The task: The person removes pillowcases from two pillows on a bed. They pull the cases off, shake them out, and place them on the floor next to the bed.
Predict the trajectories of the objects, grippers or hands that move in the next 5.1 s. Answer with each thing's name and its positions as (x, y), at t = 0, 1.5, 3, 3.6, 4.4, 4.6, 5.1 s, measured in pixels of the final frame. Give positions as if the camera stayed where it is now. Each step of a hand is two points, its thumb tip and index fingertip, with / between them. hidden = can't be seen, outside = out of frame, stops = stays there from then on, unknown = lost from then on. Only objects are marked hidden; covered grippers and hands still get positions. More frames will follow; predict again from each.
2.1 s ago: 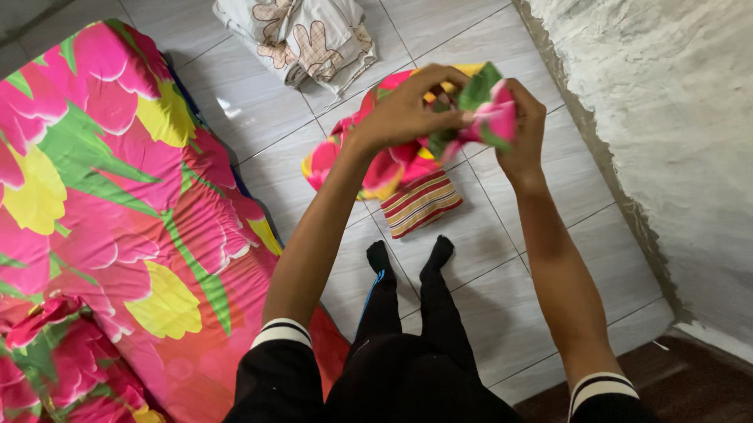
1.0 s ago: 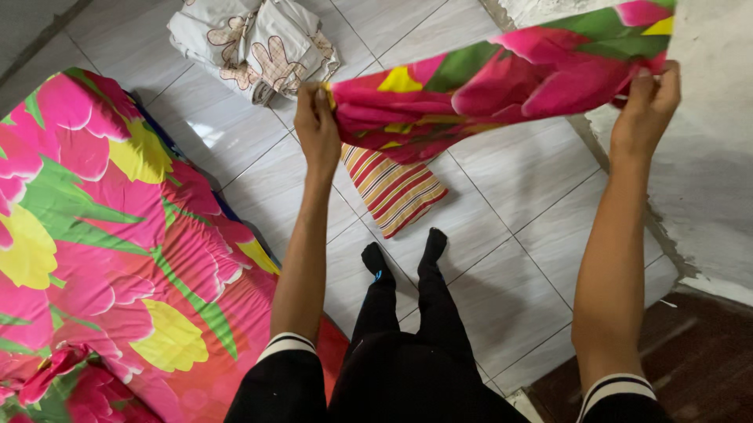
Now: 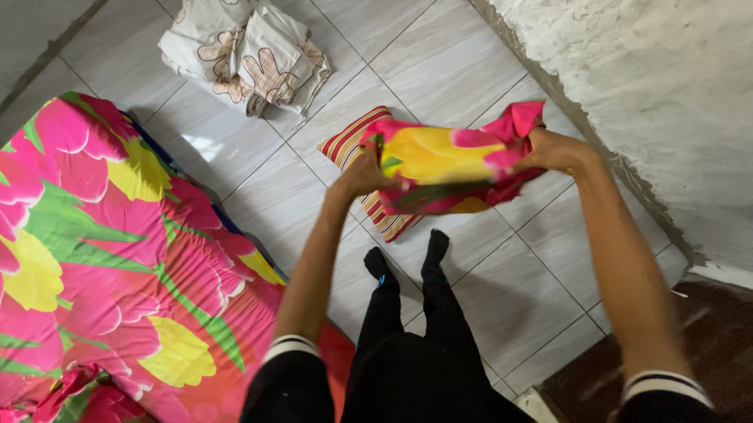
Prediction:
pink floral pillowcase: (453, 165) (411, 151) (441, 148) (474, 170) (516, 118) (497, 134) (497, 134)
left hand: (400, 184)/(379, 147) (354, 118)/(334, 82) (385, 164)/(381, 124) (424, 122)/(425, 125) (471, 99)/(480, 93) (444, 130)/(453, 116) (459, 152)/(457, 140)
right hand: (508, 174)/(506, 142) (499, 152)/(512, 135) (520, 184)/(533, 149) (565, 188)/(561, 183) (552, 166)/(554, 152) (516, 185)/(518, 171) (518, 163)/(513, 160)

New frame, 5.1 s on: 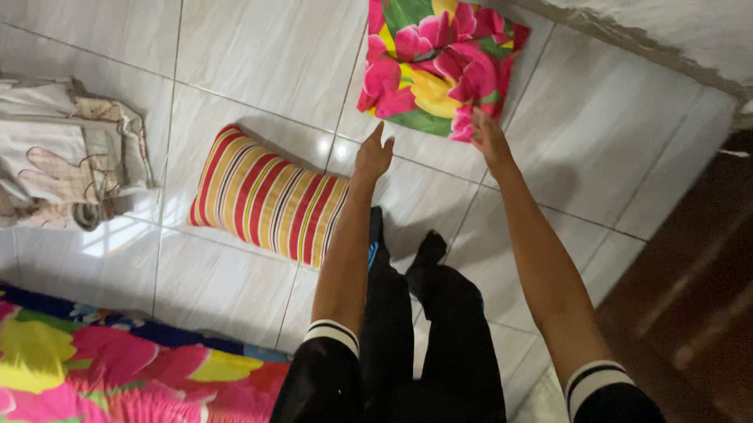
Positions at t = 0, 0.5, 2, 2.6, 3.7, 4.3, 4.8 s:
left hand: (395, 142)/(384, 124) (339, 210)/(328, 186) outside outside outside outside outside
right hand: (484, 123)/(475, 114) (412, 180)/(394, 153) outside outside outside outside outside

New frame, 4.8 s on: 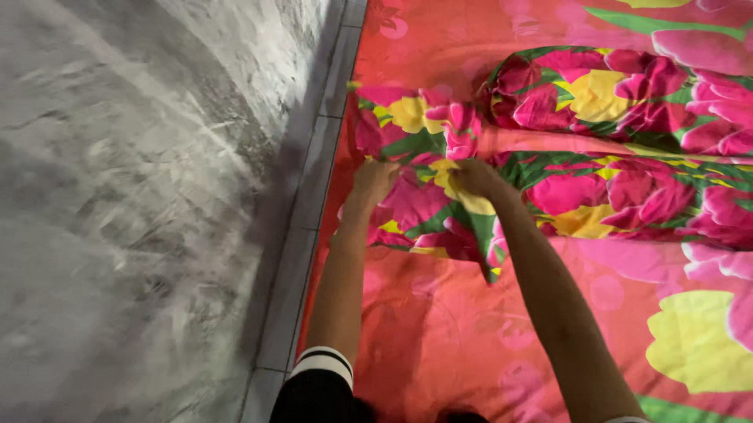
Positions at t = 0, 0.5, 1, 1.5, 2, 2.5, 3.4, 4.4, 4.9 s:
pink floral pillowcase: (421, 176) (463, 211) (466, 219) (447, 235) (429, 217) (456, 281) (404, 266) (392, 261) (377, 270)
green and beige striped pillow: hidden hidden hidden hidden hidden (462, 307) (429, 267) (445, 251) (430, 270)
left hand: (400, 171)/(395, 170) (416, 155)/(413, 154) (429, 173)/(424, 171) (433, 160)/(438, 151) (406, 166)/(406, 159) (428, 280)/(424, 226) (408, 189)/(422, 179) (391, 192)/(397, 187) (395, 195)/(402, 197)
right hand: (449, 173)/(450, 168) (506, 156)/(512, 157) (502, 180)/(510, 175) (442, 361)/(445, 304) (470, 267)/(445, 243) (470, 231)/(456, 209) (484, 235)/(489, 204) (581, 171)/(568, 167) (552, 226)/(592, 206)

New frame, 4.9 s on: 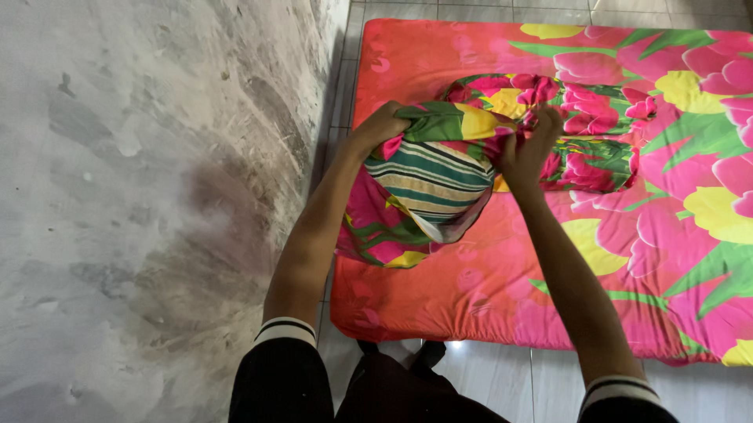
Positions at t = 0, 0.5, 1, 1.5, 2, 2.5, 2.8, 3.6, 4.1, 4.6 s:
pink floral pillowcase: (382, 217) (381, 219) (441, 240) (460, 233) (452, 226) (415, 226) (417, 213) (407, 219) (411, 208) (408, 208)
green and beige striped pillow: (431, 179) (424, 176) (444, 191) (449, 183) (457, 179) (431, 173) (432, 150) (419, 145) (422, 136) (423, 134)
left hand: (407, 126)/(411, 129) (402, 126)/(407, 126) (378, 140)/(384, 145) (430, 138)/(416, 130) (450, 170)/(440, 165) (441, 148)/(438, 139) (439, 121)/(435, 111) (425, 97)/(418, 90) (410, 94)/(410, 83) (414, 90)/(415, 77)
right hand: (504, 136)/(523, 115) (481, 146)/(483, 151) (509, 132)/(489, 136) (514, 120)/(488, 121) (509, 124)/(497, 130) (493, 149)/(498, 131) (478, 173)/(490, 160) (490, 153)/(490, 156) (486, 133)/(478, 136) (487, 140)/(483, 141)

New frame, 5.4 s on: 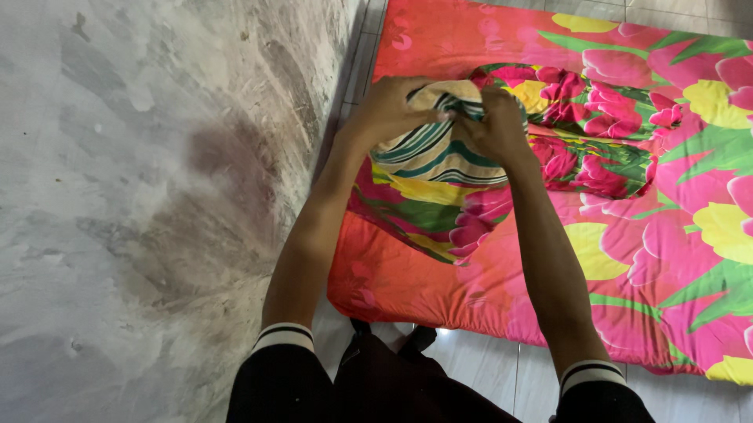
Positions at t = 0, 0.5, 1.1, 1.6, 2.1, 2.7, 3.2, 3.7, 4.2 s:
pink floral pillowcase: (433, 211) (456, 193) (464, 197) (464, 198) (460, 193) (432, 218) (412, 221) (451, 186) (456, 190)
green and beige striped pillow: (447, 139) (467, 118) (485, 102) (487, 98) (479, 96) (471, 89) (444, 95) (463, 78) (492, 63)
left hand: (442, 116)/(440, 89) (411, 159)/(394, 107) (397, 161)/(391, 138) (413, 161)/(378, 133) (462, 119)/(390, 68) (426, 108)/(423, 98) (373, 83)/(355, 64) (380, 151)/(346, 89) (415, 134)/(405, 109)
right hand: (452, 116)/(477, 108) (493, 92)/(489, 75) (533, 52)/(533, 49) (530, 51)/(525, 40) (513, 59)/(514, 51) (537, 59)/(578, 14) (503, 150)/(509, 125) (574, 69)/(568, 50) (585, 73)/(582, 53)

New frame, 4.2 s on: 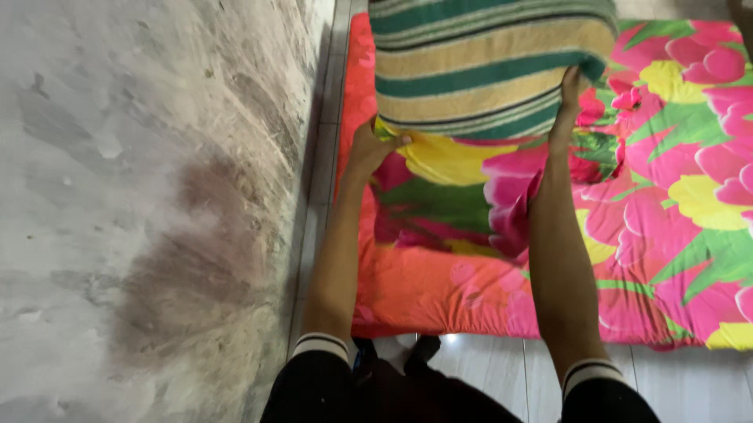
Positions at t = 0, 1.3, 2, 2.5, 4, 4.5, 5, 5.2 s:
pink floral pillowcase: (449, 194) (441, 232) (430, 230) (424, 221) (391, 226) (397, 228) (433, 242) (435, 244)
green and beige striped pillow: (482, 71) (473, 125) (464, 118) (448, 104) (462, 112) (459, 112) (470, 112) (466, 117)
left hand: (409, 140)/(398, 115) (424, 162)/(420, 142) (427, 144)/(436, 141) (397, 115)/(407, 103) (437, 111)/(436, 113) (426, 113)/(423, 107) (410, 167)/(391, 131) (400, 204)/(387, 180)
right hand: (572, 80)/(568, 60) (481, 150)/(493, 127) (492, 158)/(509, 130) (517, 196)/(513, 188) (467, 189)/(512, 151) (482, 158)/(478, 150) (500, 134)/(504, 120) (494, 128)/(496, 115)

